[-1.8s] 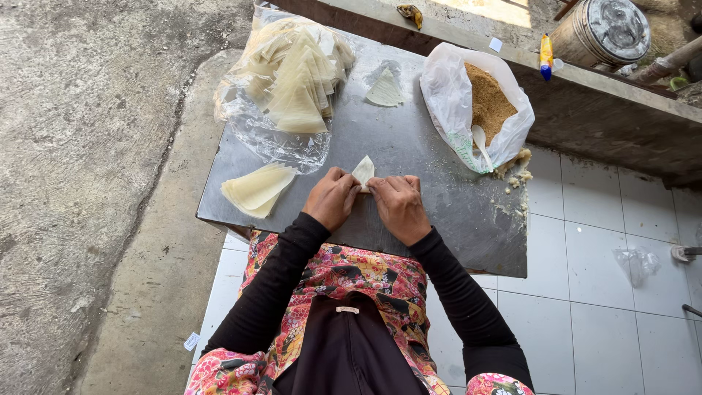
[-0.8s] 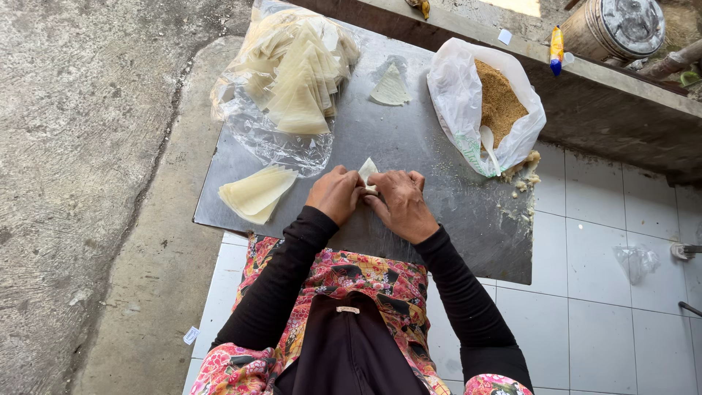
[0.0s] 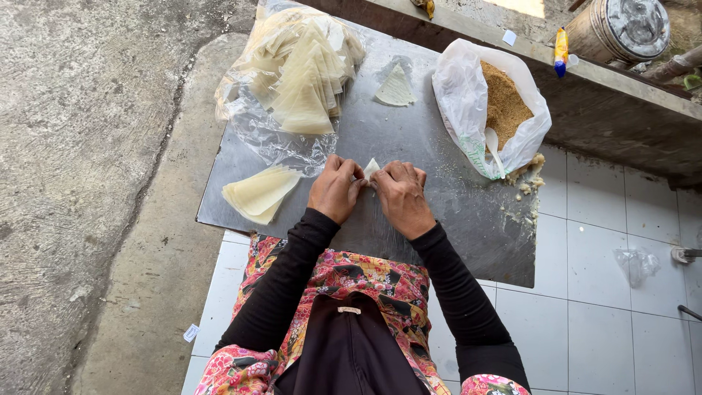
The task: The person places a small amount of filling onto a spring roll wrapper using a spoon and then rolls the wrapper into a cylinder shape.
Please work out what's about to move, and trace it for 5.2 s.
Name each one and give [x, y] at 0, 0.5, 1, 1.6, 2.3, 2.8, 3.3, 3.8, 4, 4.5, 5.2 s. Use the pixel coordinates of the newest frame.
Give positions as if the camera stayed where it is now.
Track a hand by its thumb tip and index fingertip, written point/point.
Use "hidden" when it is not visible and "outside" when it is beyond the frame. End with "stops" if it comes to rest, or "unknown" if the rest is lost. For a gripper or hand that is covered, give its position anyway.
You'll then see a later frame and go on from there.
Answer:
triangular spring roll wrapper: [372, 173] [371, 170] [368, 154] [366, 153] [430, 108] [433, 104] [436, 105] [338, 335] hidden hidden hidden
triangular spring roll wrapper: [396, 89] [396, 89] [396, 89] [396, 89] [396, 89] [399, 88] [384, 161] [377, 196] stops
left hand: [362, 181]/[356, 176] [359, 172]/[356, 171] [356, 170]/[352, 167] [357, 172]/[354, 169] [379, 97]/[364, 93] [383, 89]/[374, 85] [365, 158]/[360, 155] [359, 194]/[353, 185] [355, 187]/[347, 184] stops
right hand: [373, 185]/[374, 179] [382, 191]/[376, 170] [386, 158]/[375, 133] [373, 158]/[373, 147] [429, 115]/[439, 99] [430, 114]/[441, 98] [433, 114]/[446, 100] [347, 335]/[348, 323] [359, 278]/[357, 270] [434, 253]/[435, 240] [507, 154]/[516, 152]

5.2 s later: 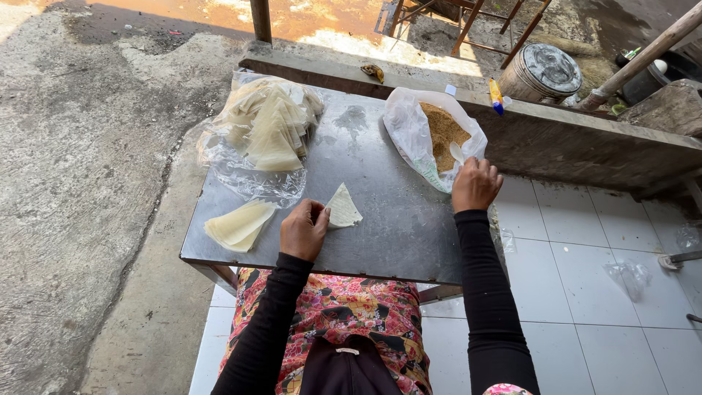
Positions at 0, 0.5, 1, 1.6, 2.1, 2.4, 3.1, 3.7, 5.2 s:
white plastic spoon: [458, 156] [451, 159] [452, 156] [355, 209] [352, 207] [423, 171] [458, 166] stops
left hand: [326, 208]/[319, 211] [325, 207]/[318, 210] [324, 209]/[318, 209] [321, 207]/[317, 204] [321, 206]/[318, 204] [322, 206]/[320, 204] [332, 213]/[328, 209] [337, 218]/[335, 210] [334, 216]/[339, 208]
right hand: [463, 167]/[470, 164] [458, 167]/[463, 168] [462, 168]/[463, 167] [377, 216]/[377, 213] [381, 217]/[376, 212] [440, 187]/[444, 187] [371, 225]/[366, 212] [358, 219]/[352, 211] [351, 213]/[348, 205]

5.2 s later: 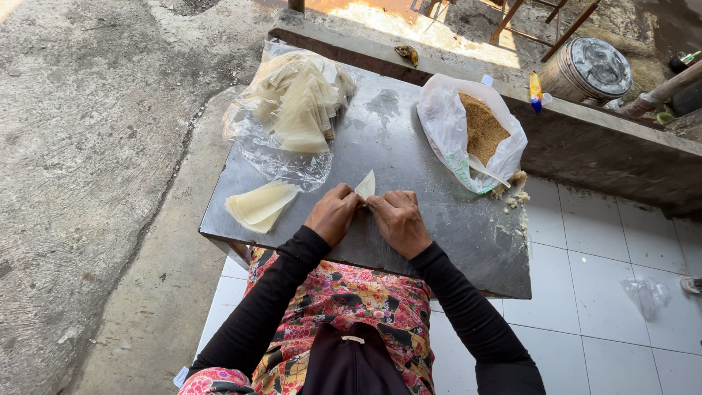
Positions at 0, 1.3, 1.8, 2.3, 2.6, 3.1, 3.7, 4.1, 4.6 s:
triangular spring roll wrapper: [365, 191] [366, 182] [368, 181] [371, 179] [370, 178] [369, 169] [374, 166] stops
left hand: [354, 208]/[359, 200] [358, 196]/[353, 192] [357, 192]/[356, 187] [362, 188]/[358, 183] [362, 179]/[355, 178] [356, 177]/[363, 162] [358, 175]/[366, 160] [365, 171]/[366, 162] [362, 166]/[364, 162]
right hand: [372, 208]/[370, 199] [367, 199]/[368, 192] [368, 196]/[368, 186] [373, 189]/[373, 180] [379, 189]/[375, 178] [386, 180]/[377, 155] [378, 168]/[377, 161] [376, 170]/[376, 161] [373, 177]/[378, 158]

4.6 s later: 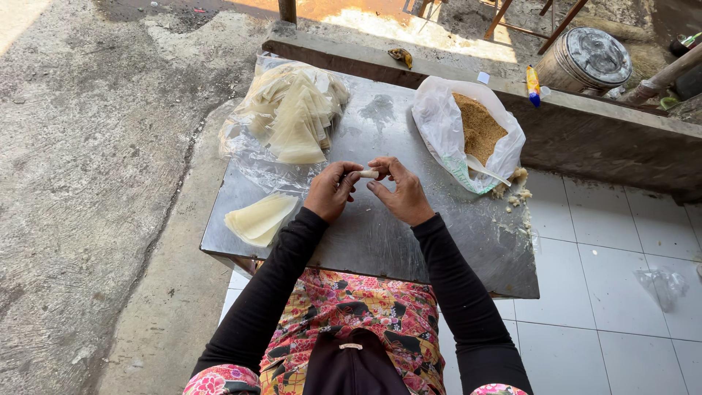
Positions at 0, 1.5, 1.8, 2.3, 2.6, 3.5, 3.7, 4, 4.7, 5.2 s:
fanned stack of triangular wrappers: [296, 124] [296, 124] [296, 124] [296, 124] [310, 130] [312, 136] [315, 143] [331, 124] [390, 136] [393, 137]
left hand: [357, 174]/[358, 169] [257, 220]/[240, 205] [292, 163]/[280, 146] [307, 123]/[288, 113] [299, 114]/[284, 113] [303, 125]/[292, 116] [305, 126]/[295, 118] [314, 109]/[309, 101] [365, 140]/[354, 134] [365, 144]/[356, 135]
right hand: [369, 184]/[372, 165] [349, 302]/[343, 284] [361, 292]/[354, 282] [389, 172]/[388, 166] [388, 169]/[387, 164] [388, 171]/[387, 166] [389, 171]/[387, 166] [392, 169]/[390, 166] [401, 161]/[401, 155] [381, 184]/[384, 167]

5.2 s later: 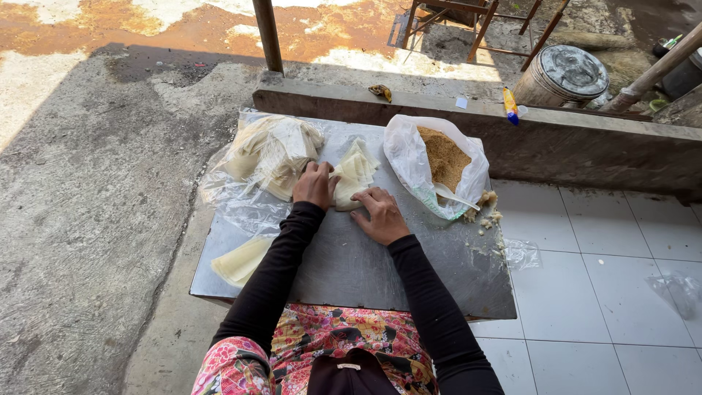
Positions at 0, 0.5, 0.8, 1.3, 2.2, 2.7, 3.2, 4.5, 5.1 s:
white plastic spoon: [452, 195] [452, 195] [452, 195] [452, 195] [438, 195] [439, 195] [445, 178] [346, 253] [345, 249]
fanned stack of triangular wrappers: [351, 176] [345, 172] [337, 169] stops
triangular spring roll wrapper: hidden [358, 184] [394, 187] [349, 243] [352, 250] stops
left hand: [338, 176]/[329, 169] [328, 195]/[326, 192] [329, 195]/[328, 187] [327, 186]/[325, 168] [335, 258]/[327, 257] [334, 258]/[329, 256] [331, 260]/[327, 255] [327, 253]/[321, 252] [325, 252]/[321, 252]
right hand: [354, 215]/[355, 198] [373, 188]/[374, 188] [400, 185]/[399, 184] [349, 263]/[348, 254] [453, 208]/[460, 205] [450, 210]/[456, 204] [457, 188]/[461, 187] [375, 260]/[374, 255] [382, 261]/[376, 257]

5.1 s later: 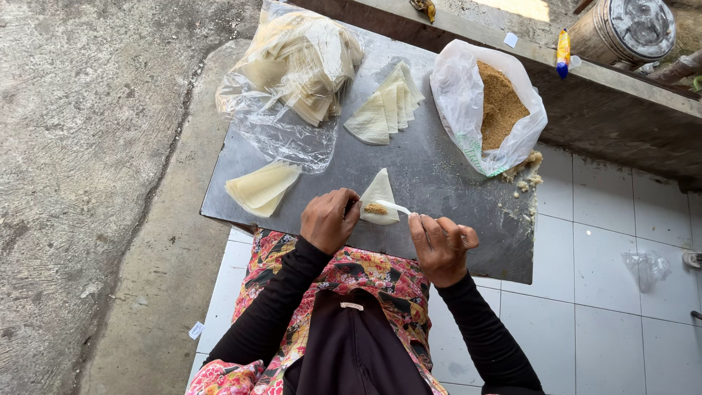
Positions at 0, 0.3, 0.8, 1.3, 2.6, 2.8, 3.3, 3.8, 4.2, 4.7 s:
white plastic spoon: [392, 206] [485, 165] [494, 154] stops
left hand: [359, 203]/[354, 202] [357, 199]/[354, 197] [362, 205]/[360, 199] [367, 214]/[371, 204] [369, 213]/[369, 199] [369, 214]/[369, 204] [369, 215]/[370, 205] [372, 218]/[372, 204] [368, 216]/[371, 207] [370, 209]/[364, 197]
right hand: [416, 223]/[412, 217] [501, 184]/[504, 179] [428, 215]/[429, 208] [398, 229]/[402, 217] [376, 220]/[384, 204] [375, 224]/[380, 210] [381, 227]/[380, 212] [381, 221]/[382, 209] [385, 216]/[383, 208] [382, 213]/[384, 204]

